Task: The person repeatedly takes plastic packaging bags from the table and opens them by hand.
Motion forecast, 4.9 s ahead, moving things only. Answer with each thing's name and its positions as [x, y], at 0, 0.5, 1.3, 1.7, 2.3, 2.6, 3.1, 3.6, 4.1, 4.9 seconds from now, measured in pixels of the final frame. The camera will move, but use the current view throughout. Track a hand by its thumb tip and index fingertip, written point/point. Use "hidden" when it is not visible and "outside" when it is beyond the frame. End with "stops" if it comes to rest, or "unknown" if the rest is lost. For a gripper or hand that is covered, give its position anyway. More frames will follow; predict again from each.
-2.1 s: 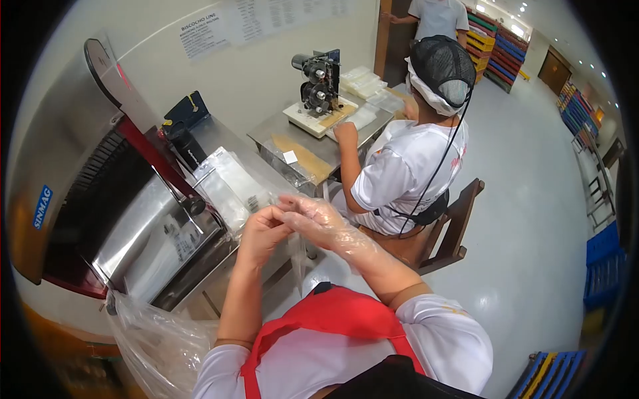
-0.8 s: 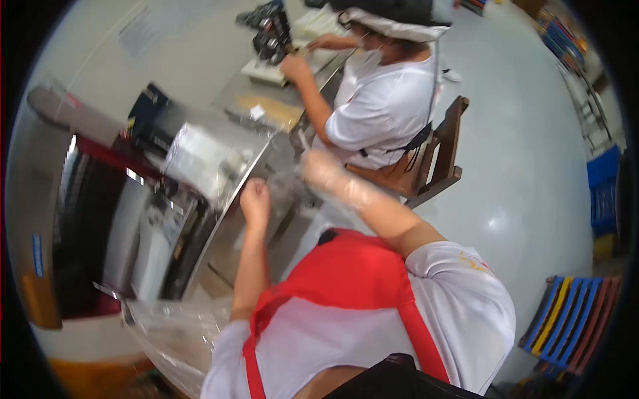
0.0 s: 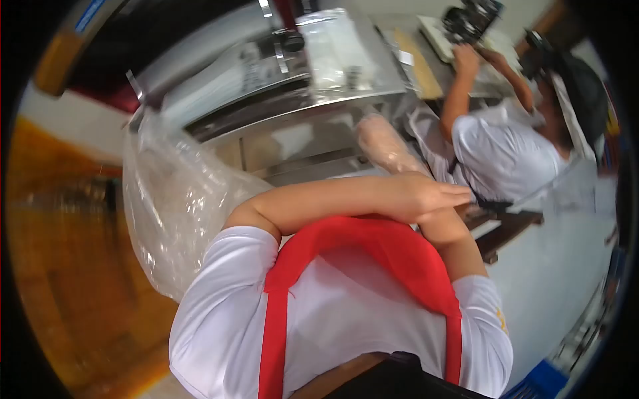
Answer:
clear packaging bag: [391, 150] [262, 206] hidden hidden hidden hidden hidden hidden hidden hidden
clear packaging bag: hidden hidden hidden [235, 71] [347, 36] [393, 99] [409, 141] [409, 134] [408, 164] [224, 201]
left hand: [431, 213]/[463, 197] [224, 238]/[224, 217] [187, 103]/[182, 96] [241, 65]/[239, 62] [342, 58]/[341, 51] [397, 126]/[391, 114] [384, 158]/[388, 151] [386, 152]/[399, 136] [414, 196]/[437, 181] [181, 220]/[178, 213]
right hand: [364, 132]/[364, 129] [249, 222]/[246, 218] [273, 168]/[266, 156] [326, 145]/[323, 135] [363, 34]/[331, 26] [404, 110]/[391, 104] [414, 174]/[417, 174] [417, 162]/[422, 162] [389, 158]/[387, 151] [281, 168]/[275, 163]

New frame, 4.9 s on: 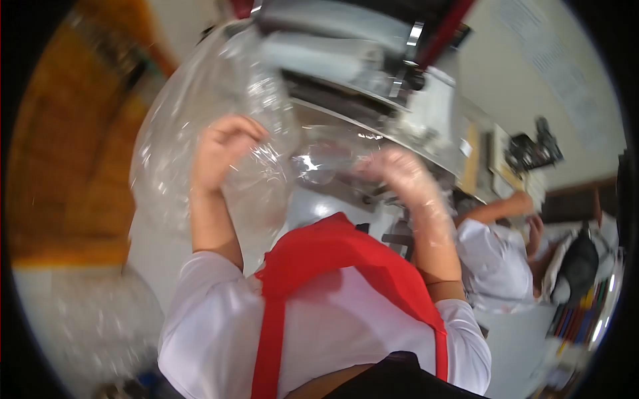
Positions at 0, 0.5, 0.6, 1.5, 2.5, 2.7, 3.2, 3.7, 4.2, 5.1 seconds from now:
large clear plastic sack: [205, 125] [193, 167] [199, 159] [446, 144] stops
clear packaging bag: [305, 160] [226, 134] [233, 131] hidden hidden hidden hidden hidden hidden hidden
clear packaging bag: hidden hidden hidden [356, 66] [524, 206] [507, 231] [488, 228] [448, 214] [450, 215] [311, 172]
left hand: [258, 146]/[259, 137] [242, 155]/[234, 115] [247, 152]/[239, 116] [365, 55]/[366, 50] [506, 202]/[508, 193] [496, 231]/[493, 228] [477, 227]/[479, 225] [431, 210]/[437, 212] [427, 226]/[448, 229] [269, 176]/[276, 161]
right hand: [366, 170]/[356, 161] [271, 125]/[275, 133] [274, 120]/[276, 128] [386, 167]/[379, 167] [526, 219]/[523, 206] [503, 245]/[495, 237] [484, 242]/[477, 229] [440, 240]/[439, 242] [431, 237]/[429, 233] [315, 192]/[300, 186]

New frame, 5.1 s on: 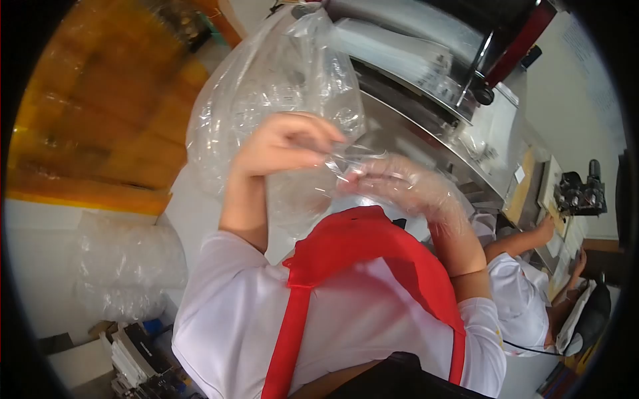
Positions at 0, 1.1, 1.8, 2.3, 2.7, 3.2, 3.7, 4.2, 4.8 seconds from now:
clear packaging bag: hidden [430, 64] [541, 158] [518, 239] [495, 235] [478, 234] [452, 233] [465, 241] [341, 169]
left hand: [320, 165]/[330, 151] [435, 60]/[433, 55] [533, 151]/[536, 154] [497, 245]/[502, 242] [472, 253]/[477, 244] [451, 235]/[469, 224] [429, 218]/[441, 222] [459, 301]/[483, 305] [325, 142]/[328, 141]
right hand: [364, 191]/[350, 181] [467, 244]/[464, 230] [520, 239]/[526, 207] [513, 265]/[520, 230] [486, 242]/[482, 245] [452, 237]/[451, 239] [447, 251]/[445, 251] [457, 213]/[458, 207] [375, 184]/[365, 167]

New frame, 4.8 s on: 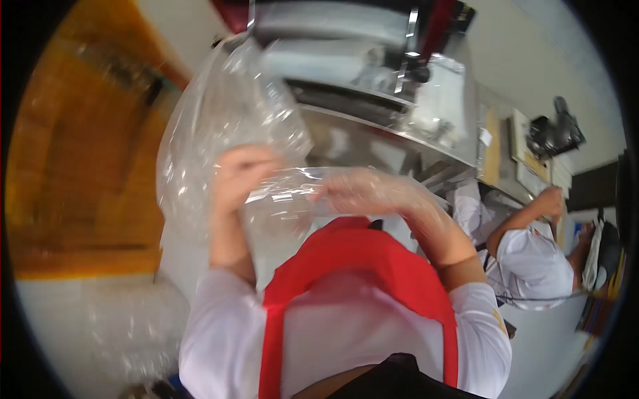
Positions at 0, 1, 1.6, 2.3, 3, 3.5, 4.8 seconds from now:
clear packaging bag: hidden hidden [364, 62] [530, 186] [526, 220] [519, 220] [485, 218]
left hand: [271, 170]/[274, 167] [297, 22]/[297, 22] [366, 53]/[364, 53] [527, 194]/[523, 186] [518, 240]/[518, 220] [506, 239]/[511, 227] [482, 221]/[478, 225]
right hand: [331, 196]/[319, 182] [434, 174]/[432, 165] [434, 190]/[433, 177] [542, 195]/[531, 175] [533, 231]/[528, 207] [526, 230]/[519, 230] [484, 222]/[483, 224]

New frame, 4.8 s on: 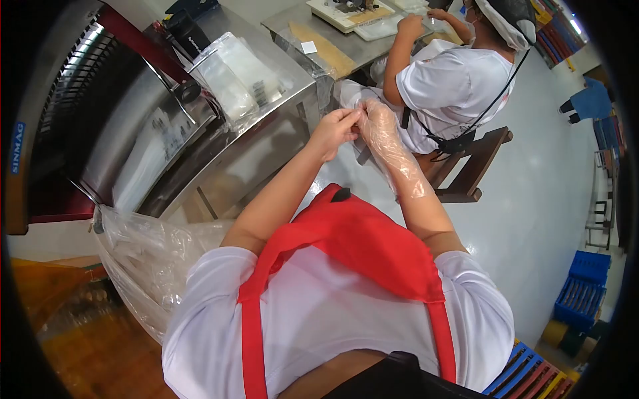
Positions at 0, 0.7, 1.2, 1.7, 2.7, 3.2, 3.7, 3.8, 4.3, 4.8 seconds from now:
large clear plastic sack: [148, 261] [148, 261] [148, 261] [148, 261] [148, 261] [139, 316] [154, 292] [147, 291] [161, 265] [161, 265]
clear packaging bag: [354, 105] [337, 112] [353, 117] [257, 168] [147, 327] hidden hidden hidden hidden hidden
clear packaging bag: hidden hidden hidden hidden hidden hidden hidden hidden [161, 140] [195, 60]
left hand: [354, 110]/[358, 115] [312, 113]/[313, 106] [338, 141]/[354, 114] [249, 147]/[244, 114] [146, 345]/[135, 339] [212, 307]/[202, 312] [147, 326]/[146, 331] [127, 302]/[130, 310] [151, 136]/[149, 132] [179, 63]/[172, 66]
right hand: [358, 109]/[361, 110] [361, 109]/[368, 110] [340, 131]/[334, 127] [246, 174]/[238, 171] [183, 268]/[166, 266] [180, 280]/[186, 276] [176, 265]/[181, 264] [174, 267]/[174, 269] [219, 186]/[210, 178] [221, 84]/[225, 71]

